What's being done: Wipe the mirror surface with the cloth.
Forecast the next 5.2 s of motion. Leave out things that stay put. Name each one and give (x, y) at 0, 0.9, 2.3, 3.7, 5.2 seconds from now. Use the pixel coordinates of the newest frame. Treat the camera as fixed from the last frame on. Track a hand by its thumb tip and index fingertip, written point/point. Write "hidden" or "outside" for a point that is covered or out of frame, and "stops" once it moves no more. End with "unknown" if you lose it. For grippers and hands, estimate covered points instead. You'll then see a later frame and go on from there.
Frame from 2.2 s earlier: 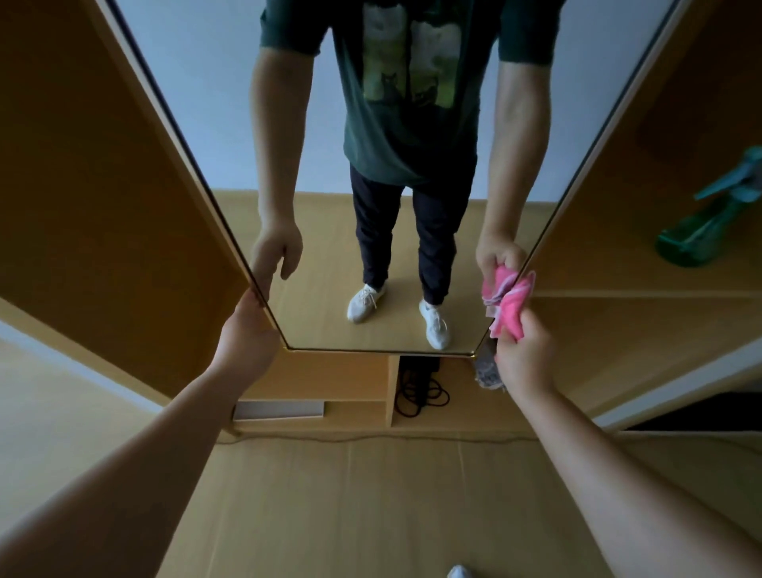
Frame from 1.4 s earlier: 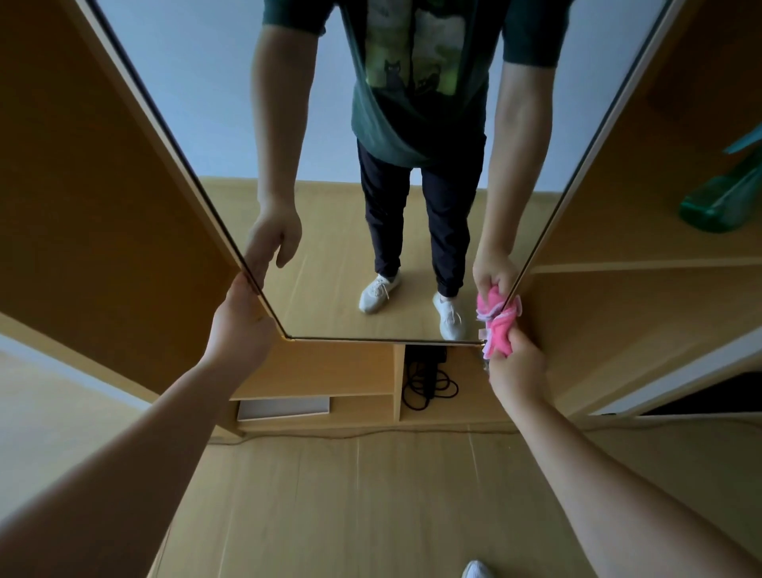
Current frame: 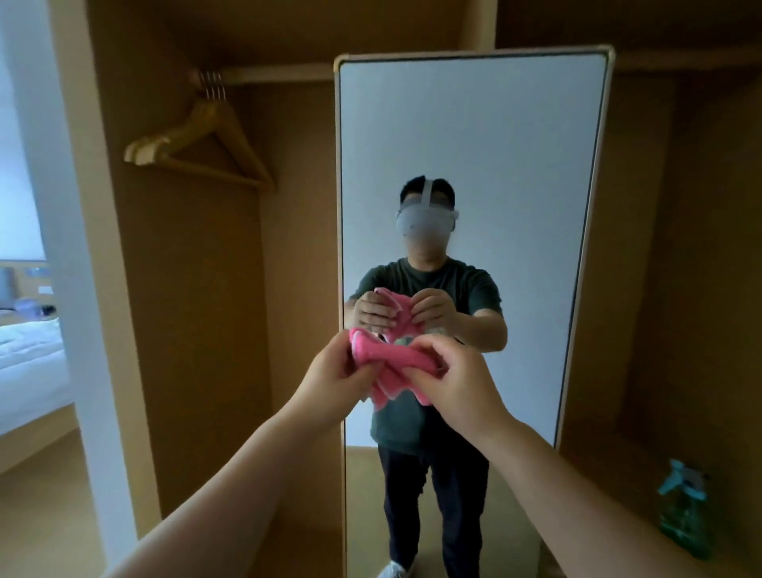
pink cloth: (391, 364) (295, 107) (334, 122) (336, 196) (337, 285)
left hand: (377, 364)/(381, 350) (278, 95)/(279, 94) (349, 119)/(351, 141) (351, 195)/(352, 192) (350, 286)/(356, 279)
right hand: (399, 365)/(403, 358) (385, 175)/(376, 167) (573, 195)/(600, 159) (543, 263)/(559, 259) (542, 332)/(546, 332)

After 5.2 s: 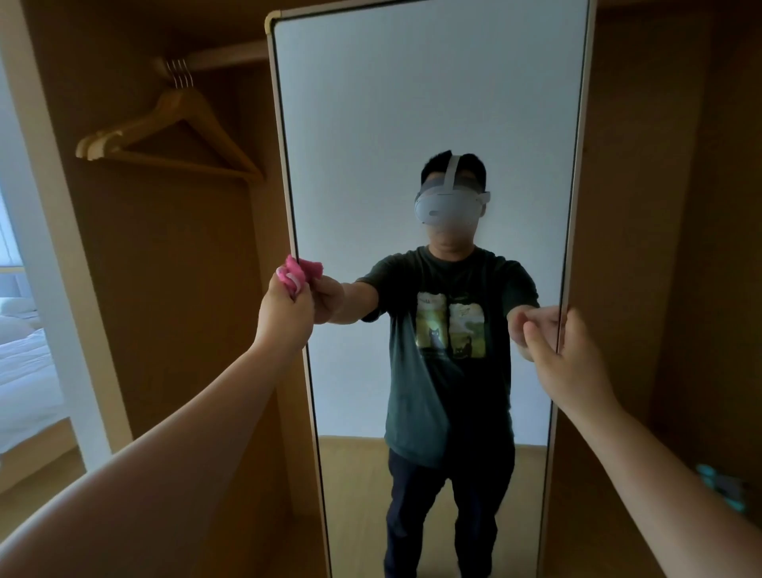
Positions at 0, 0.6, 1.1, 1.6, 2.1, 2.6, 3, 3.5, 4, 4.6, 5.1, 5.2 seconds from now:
pink cloth: (290, 277) (294, 314) (299, 348) (304, 384) (307, 417) (310, 440) (314, 462) (317, 492) (320, 516) (324, 543) (326, 574) outside
left hand: (304, 276)/(312, 269) (304, 318)/(319, 302) (312, 355)/(316, 334) (314, 389)/(324, 371) (317, 427)/(314, 405) (322, 446)/(316, 426) (324, 469)/(320, 449) (324, 506)/(326, 476) (327, 532)/(330, 507) (329, 557)/(334, 528) outside/(334, 557) outside/(334, 560)
right hand: (526, 322)/(535, 321) (529, 350)/(538, 344) (527, 379)/(530, 372) (521, 413)/(520, 395) (517, 445)/(522, 414) (516, 473)/(520, 435) (513, 492)/(531, 459) (517, 529)/(544, 499) (533, 571)/(554, 537) outside/(548, 569) outside outside

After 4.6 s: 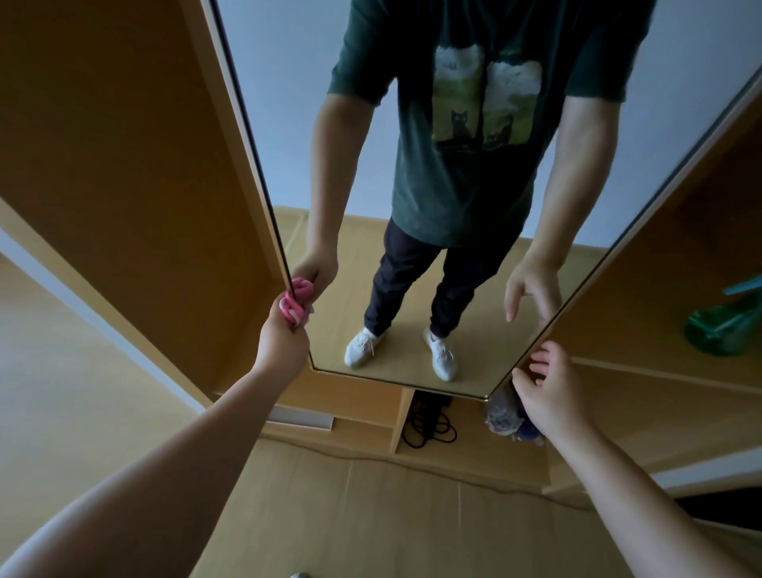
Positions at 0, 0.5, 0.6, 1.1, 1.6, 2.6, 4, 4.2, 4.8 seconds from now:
pink cloth: (293, 309) (299, 333) (300, 336) (305, 365) (346, 386) (396, 391) (463, 398) (470, 399) (437, 396)
left hand: (300, 321)/(304, 295) (304, 345)/(307, 319) (305, 346)/(308, 322) (303, 374)/(309, 366) (347, 403)/(353, 392) (403, 404)/(392, 380) (473, 406)/(454, 387) (484, 408)/(458, 388) (429, 412)/(431, 382)
right hand: (514, 369)/(537, 342) (509, 383)/(528, 353) (509, 385)/(527, 353) (512, 382)/(525, 349) (519, 383)/(529, 354) (517, 371)/(514, 361) (526, 386)/(518, 348) (529, 387)/(520, 348) (518, 396)/(495, 372)

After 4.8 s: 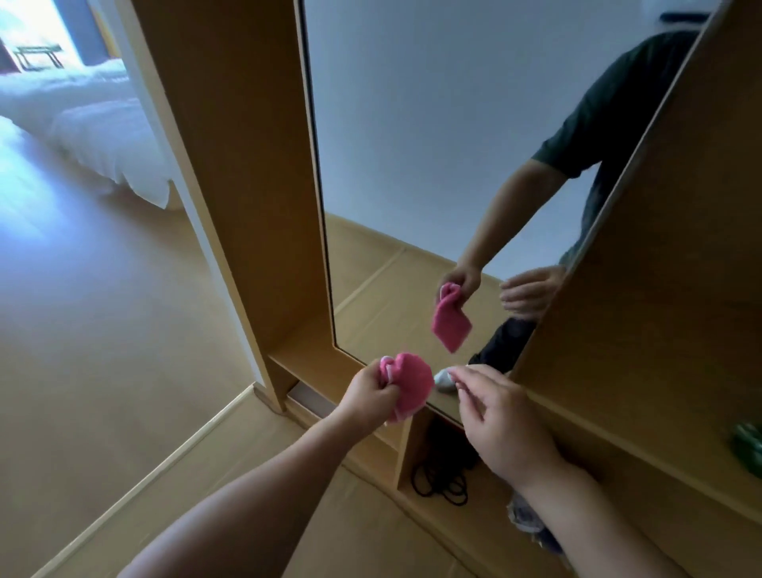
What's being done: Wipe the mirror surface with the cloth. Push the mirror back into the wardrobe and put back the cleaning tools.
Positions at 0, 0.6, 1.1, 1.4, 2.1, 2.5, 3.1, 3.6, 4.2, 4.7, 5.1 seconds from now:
pink cloth: (407, 384) (270, 125) outside outside outside outside outside outside outside outside (313, 20)
full-length framed mirror: (470, 185) (470, 185) (470, 185) (470, 185) outside outside outside outside outside outside outside
left hand: (394, 393)/(407, 370) (280, 105)/(306, 97) outside outside outside outside outside outside outside outside outside
right hand: (461, 391)/(449, 363) (240, 113)/(254, 58) outside outside outside outside outside outside outside outside outside

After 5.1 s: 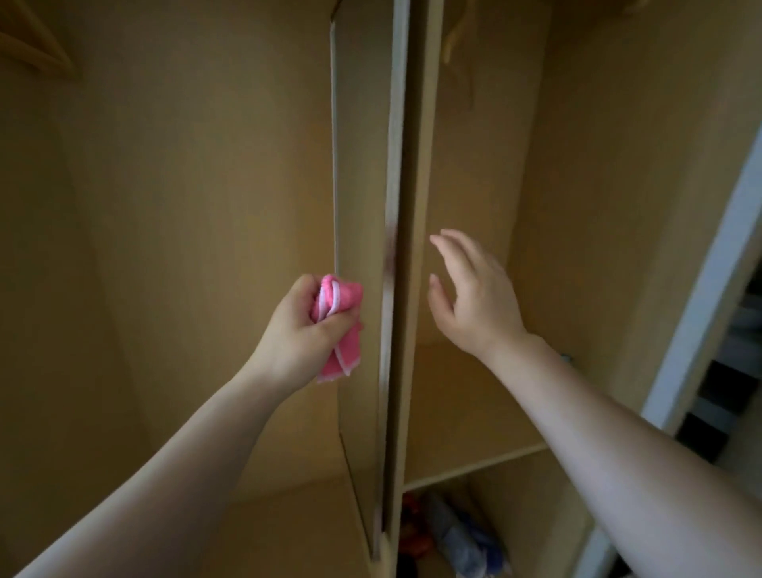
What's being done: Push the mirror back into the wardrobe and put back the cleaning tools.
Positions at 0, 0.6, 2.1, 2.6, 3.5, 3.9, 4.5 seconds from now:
pink cloth: (339, 325) (562, 366) (552, 375) (523, 454) outside outside outside
green spray bottle: (567, 359) (567, 359) (562, 386) (552, 425) outside outside outside
left hand: (353, 307)/(344, 297) (573, 351)/(563, 338) (555, 366)/(546, 360) (521, 438)/(514, 431) outside outside outside
right hand: (432, 274)/(435, 233) (613, 335)/(601, 315) (557, 371)/(574, 367) (547, 404)/(547, 401) outside outside outside

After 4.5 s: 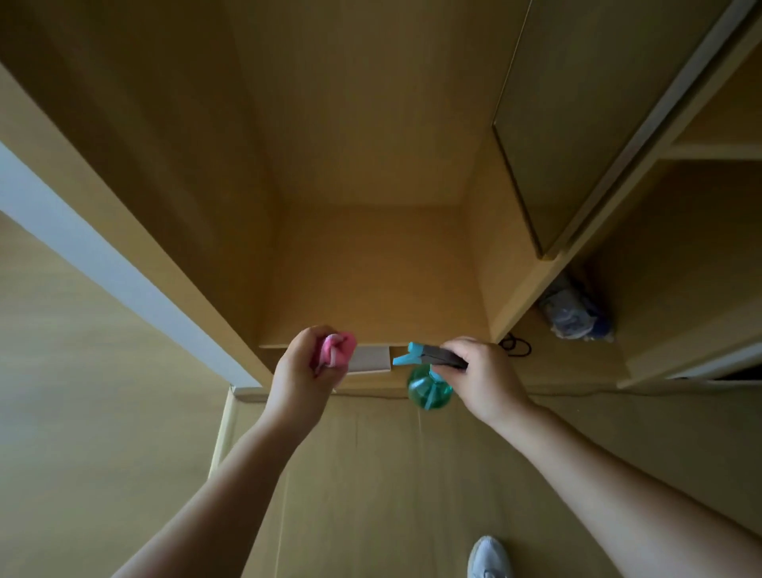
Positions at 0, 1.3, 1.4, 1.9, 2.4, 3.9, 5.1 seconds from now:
pink cloth: (335, 352) (362, 381) (364, 380) (372, 382) (365, 383) (351, 381) (335, 349)
green spray bottle: (430, 377) (418, 365) (418, 364) (415, 355) stops
left hand: (342, 356)/(349, 339) (364, 380)/(369, 376) (365, 381)/(370, 375) (374, 383)/(378, 377) (367, 385)/(369, 376) (335, 375)/(336, 363) (329, 373)/(322, 357)
right hand: (436, 367)/(435, 362) (421, 353)/(422, 345) (421, 353)/(426, 341) (427, 391)/(418, 374) (408, 379)/(402, 364) (371, 374)/(368, 374) (351, 372)/(354, 355)

